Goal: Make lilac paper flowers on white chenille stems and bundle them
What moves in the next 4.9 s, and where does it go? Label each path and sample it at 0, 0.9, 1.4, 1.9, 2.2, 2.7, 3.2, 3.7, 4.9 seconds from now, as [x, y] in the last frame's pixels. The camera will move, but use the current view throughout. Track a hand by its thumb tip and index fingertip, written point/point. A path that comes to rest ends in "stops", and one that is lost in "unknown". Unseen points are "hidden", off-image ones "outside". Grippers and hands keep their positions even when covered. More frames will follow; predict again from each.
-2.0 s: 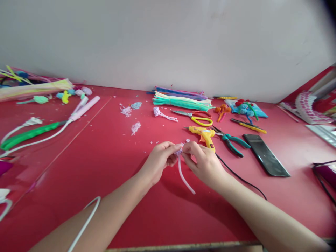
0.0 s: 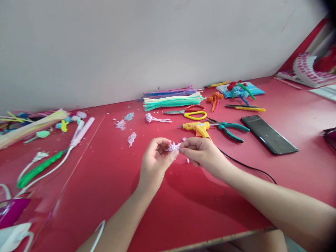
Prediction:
lilac flower on white chenille stem: [174, 148] [174, 147] [169, 147] [172, 151] [168, 149] [168, 149] [173, 154] [174, 154] [166, 146]
yellow hot glue gun: [198, 128] [198, 128] [198, 128] [198, 128] [198, 128] [198, 128] [198, 128] [198, 128] [209, 118]
left hand: [178, 150]/[170, 144] [177, 150]/[171, 146] [165, 142]/[167, 144] [170, 144]/[170, 150] [166, 142]/[166, 147] [167, 142]/[166, 149] [174, 146]/[174, 153] [174, 147]/[175, 153] [161, 143]/[167, 138]
right hand: [181, 151]/[181, 154] [181, 151]/[181, 154] [182, 146]/[184, 148] [182, 153]/[181, 149] [183, 147]/[187, 150] [181, 146]/[186, 149] [182, 155]/[179, 152] [182, 156]/[179, 154] [200, 131]/[199, 132]

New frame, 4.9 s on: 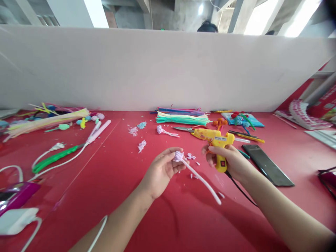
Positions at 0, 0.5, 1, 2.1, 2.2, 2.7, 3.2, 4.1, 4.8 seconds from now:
lilac flower on white chenille stem: [179, 157] [189, 171] [194, 171] [193, 165] [193, 166] [192, 165] [181, 154] [178, 151] [177, 151]
yellow hot glue gun: [216, 139] [209, 160] [214, 158] [211, 159] [211, 159] [210, 159] [210, 164] [209, 174] [209, 174]
left hand: [175, 154]/[180, 150] [189, 165]/[191, 160] [189, 164]/[196, 164] [193, 171]/[197, 179] [193, 172]/[196, 179] [194, 172]/[197, 178] [183, 159]/[184, 162] [180, 157]/[179, 158] [176, 156]/[177, 158]
right hand: [209, 149]/[207, 150] [194, 172]/[200, 167] [198, 169]/[203, 169] [198, 169]/[204, 166] stops

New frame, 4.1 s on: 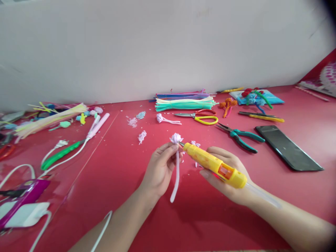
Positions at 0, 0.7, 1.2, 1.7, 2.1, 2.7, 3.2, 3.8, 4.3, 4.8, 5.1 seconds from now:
lilac flower on white chenille stem: [176, 140] [176, 140] [177, 140] [176, 140] [176, 140] [169, 134] [173, 139] [182, 146] [192, 154] stops
yellow hot glue gun: [214, 165] [214, 165] [213, 165] [212, 165] [212, 165] [215, 148] [215, 134] stops
left hand: [179, 146]/[178, 148] [176, 146]/[176, 148] [176, 146]/[177, 148] [176, 146]/[177, 148] [176, 145]/[177, 148] [172, 141]/[175, 145] [176, 144]/[178, 149] [185, 152]/[187, 158] [193, 160]/[197, 168] stops
right hand: [200, 170]/[203, 173] [200, 168]/[202, 173] [200, 168]/[201, 172] [198, 168]/[200, 171] [197, 168]/[199, 170] [202, 155]/[204, 152] [212, 138]/[223, 148] [204, 149]/[204, 154] [198, 155]/[198, 155] [199, 157]/[194, 155] [201, 157]/[197, 157]

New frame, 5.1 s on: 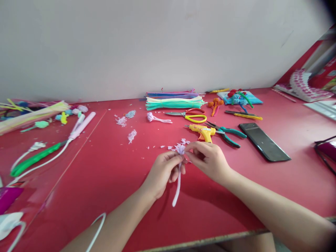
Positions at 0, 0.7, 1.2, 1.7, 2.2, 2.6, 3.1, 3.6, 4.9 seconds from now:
left hand: [183, 156]/[185, 164] [182, 154]/[186, 158] [176, 158]/[183, 155] [175, 159]/[184, 155] [176, 158]/[185, 155] [176, 159]/[186, 156] [176, 159]/[185, 155] [176, 159]/[185, 152] [185, 158]/[186, 165]
right hand: [190, 153]/[186, 154] [192, 155]/[191, 154] [187, 158]/[186, 161] [187, 158]/[187, 161] [187, 158]/[189, 162] [187, 158]/[189, 162] [187, 158]/[188, 162] [187, 155]/[187, 160] [189, 157]/[186, 153]

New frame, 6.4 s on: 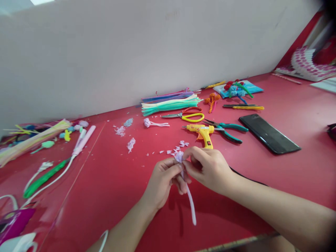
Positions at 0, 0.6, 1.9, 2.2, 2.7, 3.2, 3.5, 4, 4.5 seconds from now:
lilac flower on white chenille stem: [179, 158] [179, 157] [160, 152] [160, 151] [159, 146] stops
yellow hot glue gun: [202, 131] [202, 131] [202, 131] [202, 133] [203, 127] [193, 156] stops
left hand: [184, 164]/[186, 172] [183, 164]/[186, 170] [160, 154]/[165, 157] [161, 155]/[167, 157] [161, 151]/[166, 156] stops
right hand: [188, 162]/[185, 161] [188, 163]/[186, 161] [200, 140]/[200, 144] [201, 139]/[210, 141] [199, 144]/[196, 138] [187, 167]/[192, 167] [187, 166]/[193, 167] [187, 164]/[189, 163] [188, 164]/[191, 164]

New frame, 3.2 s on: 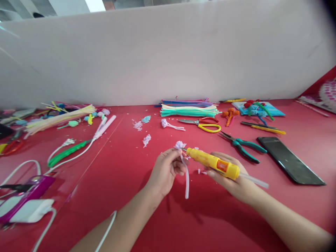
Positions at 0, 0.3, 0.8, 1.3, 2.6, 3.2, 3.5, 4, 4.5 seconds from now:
lilac flower on white chenille stem: [180, 147] [180, 147] [180, 147] [180, 147] [176, 144] [178, 144] [180, 145] [182, 149] [190, 155]
yellow hot glue gun: [213, 162] [212, 163] [213, 162] [212, 162] hidden [220, 140] stops
left hand: [182, 151]/[183, 156] [182, 151]/[183, 156] [181, 151]/[184, 156] [181, 151]/[184, 157] [179, 149]/[179, 154] [181, 150]/[182, 154] [182, 151]/[183, 155] [185, 154]/[186, 158] [192, 159]/[193, 165]

